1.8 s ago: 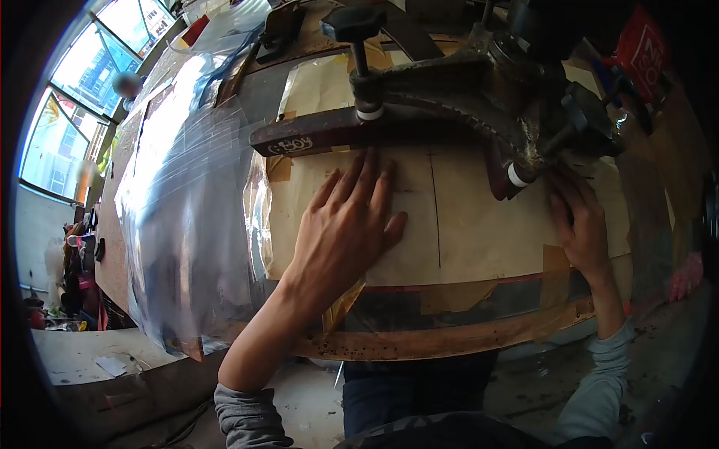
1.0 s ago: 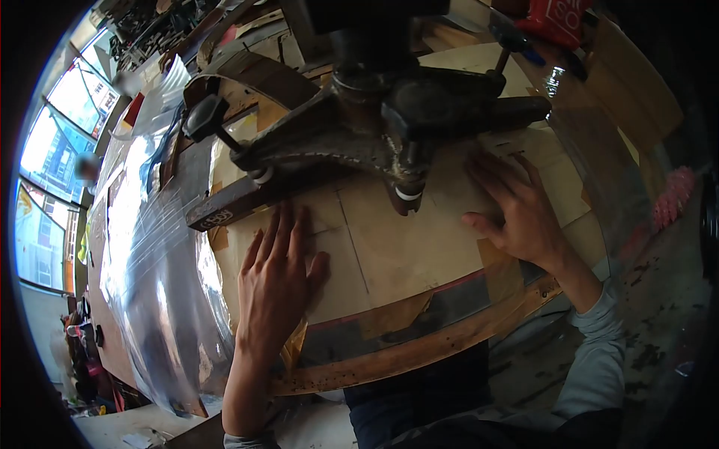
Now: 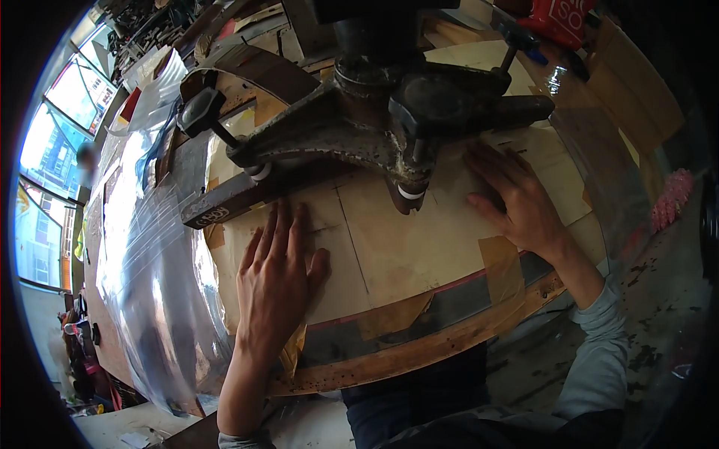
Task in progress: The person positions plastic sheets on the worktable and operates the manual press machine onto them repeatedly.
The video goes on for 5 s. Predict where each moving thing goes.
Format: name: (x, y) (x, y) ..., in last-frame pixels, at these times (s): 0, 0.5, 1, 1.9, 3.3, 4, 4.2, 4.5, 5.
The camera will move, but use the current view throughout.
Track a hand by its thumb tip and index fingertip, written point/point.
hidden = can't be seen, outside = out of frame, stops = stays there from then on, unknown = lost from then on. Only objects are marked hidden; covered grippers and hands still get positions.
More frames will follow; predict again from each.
right hand: (472, 197)/(473, 159) (472, 194)/(472, 157) (476, 189)/(469, 155) (476, 191)/(468, 152) (463, 355)/(467, 329) (465, 337)/(478, 304) (465, 335)/(477, 303) (465, 338)/(478, 306) (449, 335)/(478, 308)

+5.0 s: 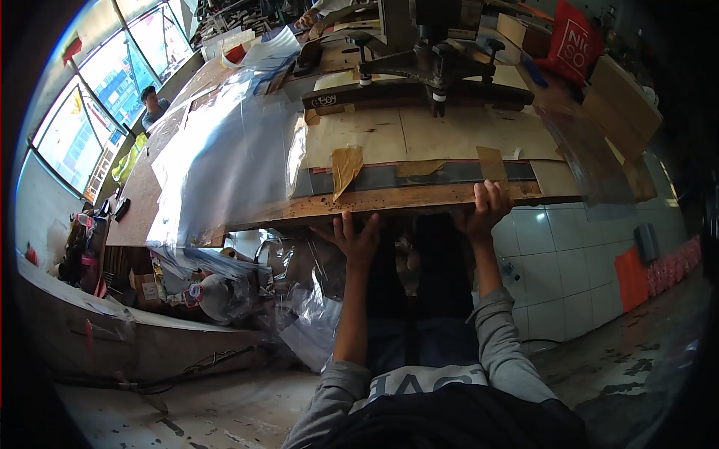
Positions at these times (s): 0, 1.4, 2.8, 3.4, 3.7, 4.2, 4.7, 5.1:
clear plastic sheet: (422, 132) (422, 132) (422, 132) (422, 132) (422, 132) (420, 143) (419, 135) (424, 109)
left hand: (373, 219)/(373, 212) (378, 222)/(376, 213) (364, 222)/(357, 216) (357, 220)/(353, 207) (359, 221)/(354, 207) (335, 159)/(326, 149) (351, 138)/(342, 126) (343, 96)/(341, 88)
right hand: (455, 209)/(475, 185) (456, 210)/(476, 185) (438, 204)/(448, 177) (450, 166)/(440, 154) (480, 149)/(470, 133) (498, 158)/(495, 134) (496, 128)/(498, 126) (547, 80)/(541, 76)

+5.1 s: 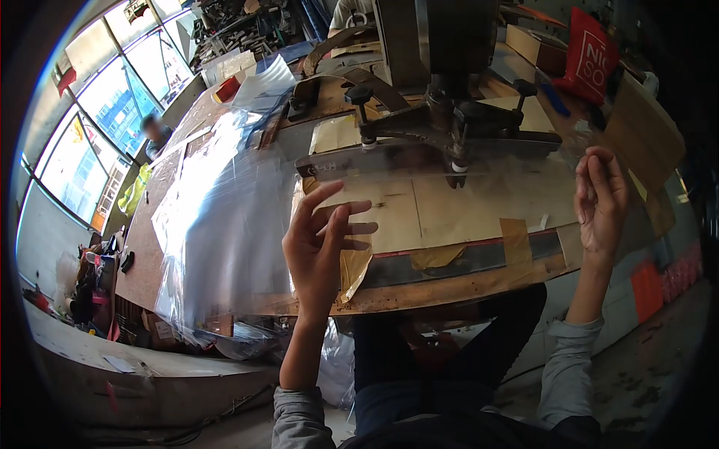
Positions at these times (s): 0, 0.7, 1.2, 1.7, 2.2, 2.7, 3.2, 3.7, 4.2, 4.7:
clear plastic sheet: (444, 208) (378, 209) (218, 230) (255, 208) (255, 208) hidden hidden hidden hidden hidden
left hand: (340, 204)/(337, 184) (230, 237)/(237, 228) (167, 220)/(150, 198) (381, 258)/(367, 245) (384, 267)/(376, 257) (382, 267)/(376, 259) (381, 272)/(375, 265) (380, 277)/(378, 267) stops
right hand: (594, 159)/(586, 149) (546, 157)/(536, 157) (575, 157)/(570, 149) (572, 155)/(566, 145) (574, 154)/(567, 143) (572, 156)/(565, 145) (572, 154)/(570, 149) (617, 167)/(625, 165) (628, 182)/(640, 187) (630, 182)/(639, 185)

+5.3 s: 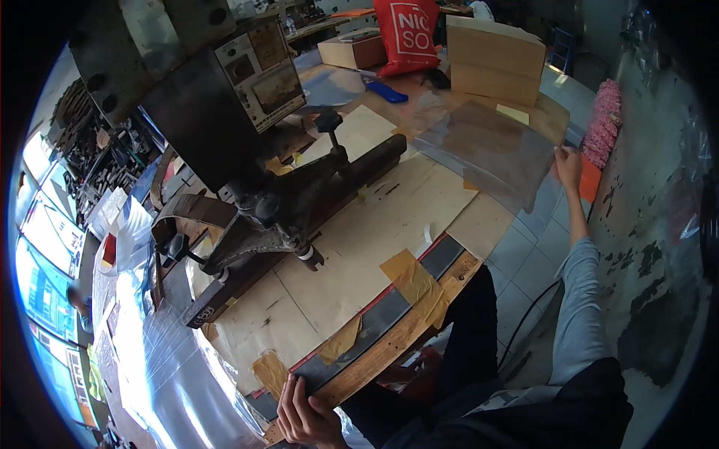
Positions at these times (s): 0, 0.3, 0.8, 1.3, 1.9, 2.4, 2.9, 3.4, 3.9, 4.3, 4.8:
clear plastic sheet: (490, 152) (488, 149) (489, 143) (513, 94) (485, 327) (416, 390) (416, 391) (399, 380) stops
left hand: (308, 394)/(299, 380) (306, 393)/(297, 380) (308, 393)/(299, 379) (318, 399)/(314, 389) (436, 398)/(413, 369) (356, 438)/(350, 423) (351, 441)/(345, 425) (334, 423)/(328, 406) (337, 423)/(331, 405) (340, 421)/(333, 405) (335, 424)/(328, 408)
right hand: (556, 146)/(561, 147) (556, 148)/(563, 150) (502, 102)/(506, 110) (623, 41)/(603, 30) (561, 279)/(556, 256) (486, 301)/(477, 278) (485, 301)/(474, 278) (463, 288)/(453, 269) (462, 285)/(454, 266) (462, 284)/(454, 266) (464, 291)/(453, 275)

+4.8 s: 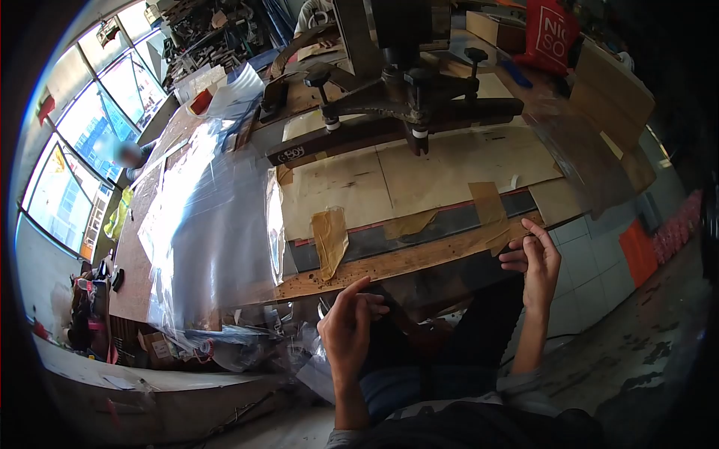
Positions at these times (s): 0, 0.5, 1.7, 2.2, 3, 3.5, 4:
clear plastic sheet: (443, 283) (443, 283) (440, 304) (438, 308) (429, 257) stops
left hand: (361, 299)/(365, 278) (362, 299)/(365, 278) (353, 311)/(332, 292) (353, 315)/(333, 298) (407, 259)/(400, 239) (408, 260)/(403, 241) (407, 262)/(405, 245)
right hand: (527, 235)/(523, 220) (527, 235)/(522, 220) (531, 257)/(535, 242) (536, 261)/(537, 248) (466, 244)/(460, 217) stops

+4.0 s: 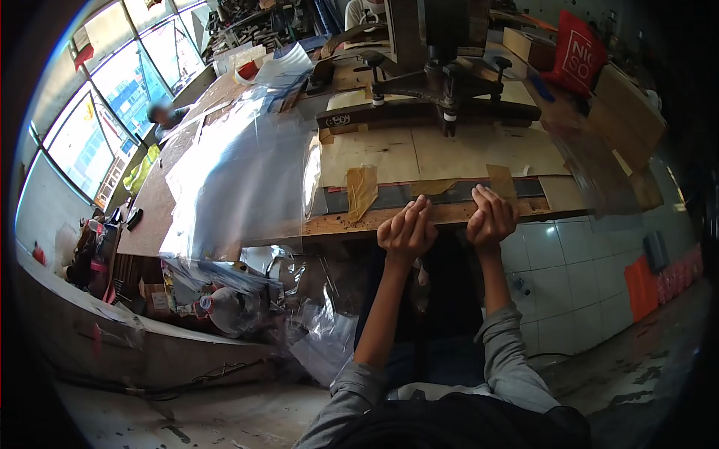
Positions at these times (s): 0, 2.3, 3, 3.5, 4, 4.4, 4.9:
clear plastic sheet: (446, 218) (447, 220) (446, 219) (448, 225) (446, 210) (448, 191) (460, 222)
left hand: (428, 216)/(427, 204) (427, 216)/(426, 204) (427, 216)/(426, 204) (429, 242)/(430, 217) (391, 218)/(395, 205) (385, 203)/(390, 187) (397, 265)/(400, 241)
right hand: (481, 207)/(477, 189) (480, 208)/(476, 191) (479, 208)/(477, 191) (463, 236)/(472, 207) (507, 200)/(501, 189) (520, 173)/(514, 160) (548, 250)/(535, 228)

